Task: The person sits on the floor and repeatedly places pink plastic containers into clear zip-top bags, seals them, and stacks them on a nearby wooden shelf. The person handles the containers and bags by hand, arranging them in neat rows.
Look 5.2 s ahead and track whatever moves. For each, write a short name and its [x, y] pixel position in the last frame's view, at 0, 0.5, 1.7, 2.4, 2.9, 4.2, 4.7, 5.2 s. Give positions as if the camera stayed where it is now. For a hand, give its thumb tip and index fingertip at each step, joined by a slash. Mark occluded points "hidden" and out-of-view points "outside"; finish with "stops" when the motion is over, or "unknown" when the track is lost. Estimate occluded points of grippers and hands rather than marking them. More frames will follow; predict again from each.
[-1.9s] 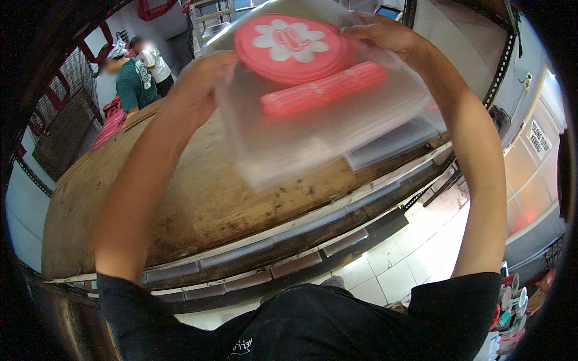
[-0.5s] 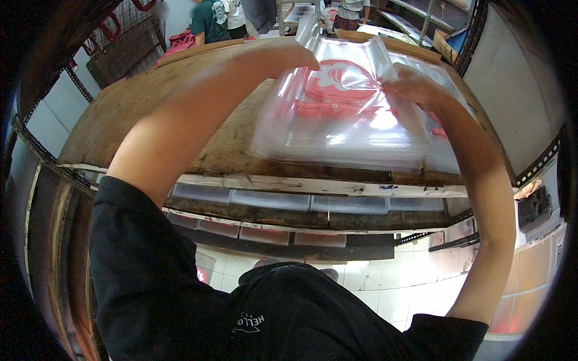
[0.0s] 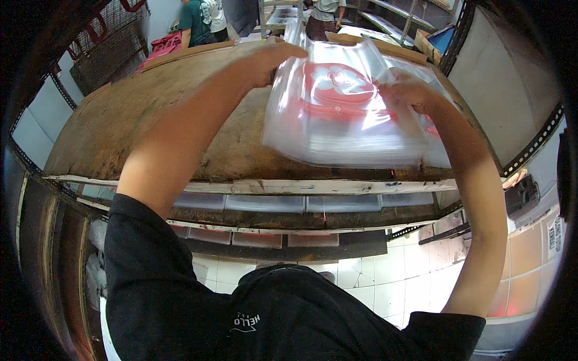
stack of clear plastic bags with pink flower print: [343, 104] [327, 106] [302, 114] [297, 115] [296, 117] [425, 95] [422, 117] [422, 113]
left hand: [308, 57]/[305, 57] [275, 68]/[268, 46] [241, 79]/[239, 70] [240, 79]/[237, 64] [236, 78]/[236, 77] [377, 59]/[362, 47] [381, 78]/[372, 78] [393, 87]/[373, 78]
right hand: [376, 84]/[376, 85] [365, 89]/[375, 94] [331, 89]/[339, 87] [331, 81]/[333, 85] [326, 85]/[338, 86] [444, 69]/[443, 57] [443, 104]/[445, 97] [441, 100]/[446, 102]

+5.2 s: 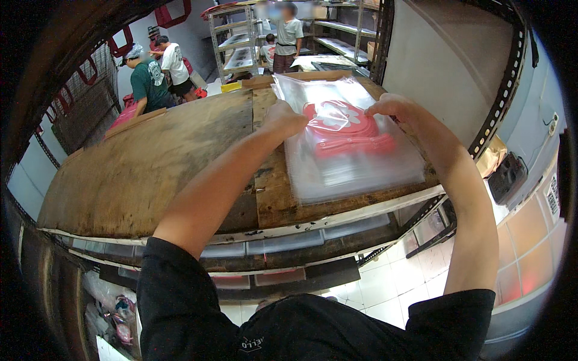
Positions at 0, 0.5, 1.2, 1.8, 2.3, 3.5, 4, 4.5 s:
stack of clear plastic bags with pink flower print: [346, 135] [350, 134] [350, 103] [235, 118] [77, 268] [93, 288] [81, 269] [82, 271]
left hand: [304, 119]/[288, 114] [311, 123]/[286, 108] [313, 117]/[299, 113] [141, 153]/[154, 148] [79, 288]/[80, 278] [97, 297]/[99, 297] [80, 286]/[82, 284] [81, 291]/[84, 292]
right hand: [364, 115]/[377, 114] [372, 114]/[367, 111] [372, 62]/[369, 47] [287, 13]/outside [47, 239]/[40, 220] [91, 277]/[92, 277] [89, 272]/[92, 273] [86, 276]/[88, 276]

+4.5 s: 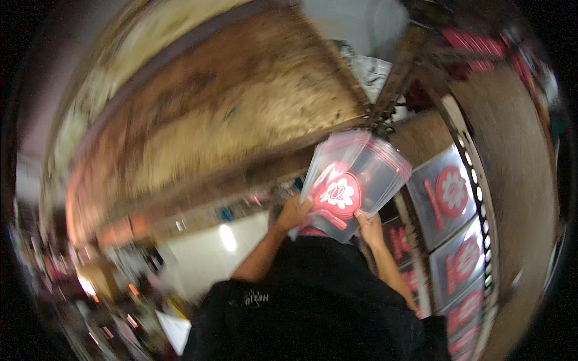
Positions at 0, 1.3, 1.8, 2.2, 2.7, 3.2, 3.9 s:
stack of clear plastic bags with pink flower print: [350, 183] [282, 295] [288, 290] [278, 288] [280, 291] [284, 291] [276, 276]
left hand: [310, 200]/[312, 201] [283, 277]/[292, 277] [287, 270]/[296, 274] [282, 271]/[297, 269] [284, 272]/[296, 273] [286, 275]/[290, 276] [271, 269]/[269, 269]
right hand: [357, 210]/[355, 206] [280, 297]/[280, 296] [285, 290]/[286, 290] [279, 288]/[283, 292] [277, 287]/[280, 290] [279, 289]/[282, 289] [275, 286]/[280, 288]

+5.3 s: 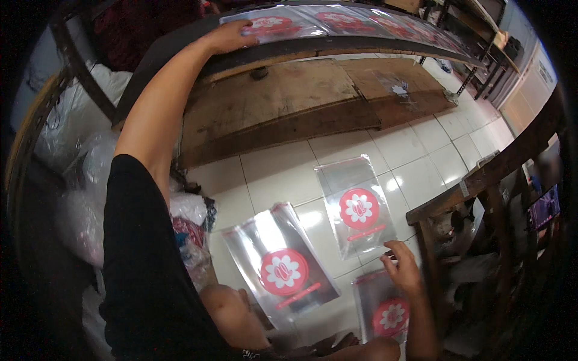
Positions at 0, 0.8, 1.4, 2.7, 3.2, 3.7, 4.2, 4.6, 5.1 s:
stack of clear plastic bags with pink flower print: [271, 25] [263, 25] [283, 58] [356, 208] stops
left hand: [258, 40]/[253, 30] [261, 40]/[264, 33] [281, 90]/[282, 80] [331, 207]/[331, 198] [339, 216]/[338, 198] [339, 239]/[346, 224] [341, 247]/[352, 236] [345, 240]/[351, 234] [346, 239]/[352, 231]
right hand: [384, 260]/[387, 245] [303, 46]/[311, 41] [362, 54]/[345, 57] [379, 237]/[381, 237] [379, 237]/[383, 237] [352, 254]/[361, 244] [348, 255]/[356, 245] [352, 247]/[357, 243] [354, 248]/[359, 244]

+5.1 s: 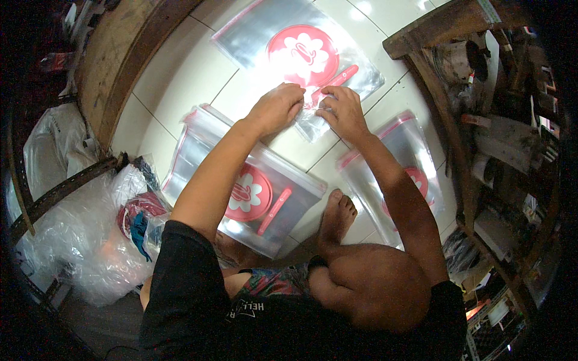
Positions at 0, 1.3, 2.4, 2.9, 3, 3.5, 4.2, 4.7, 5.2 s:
left hand: [300, 109]/[305, 93] [301, 102]/[303, 92] [302, 103]/[303, 92] [302, 101]/[302, 94] [302, 102]/[302, 94] [303, 101]/[301, 92] [303, 101]/[299, 93] [304, 96]/[300, 95] [302, 94]/[301, 90]
right hand: [319, 115]/[324, 106] [324, 118]/[327, 103] [327, 105]/[327, 94] [326, 107]/[326, 92] [326, 106]/[327, 92] [327, 104]/[327, 90] [327, 101]/[325, 90] [327, 108]/[326, 96] [328, 112]/[326, 92]

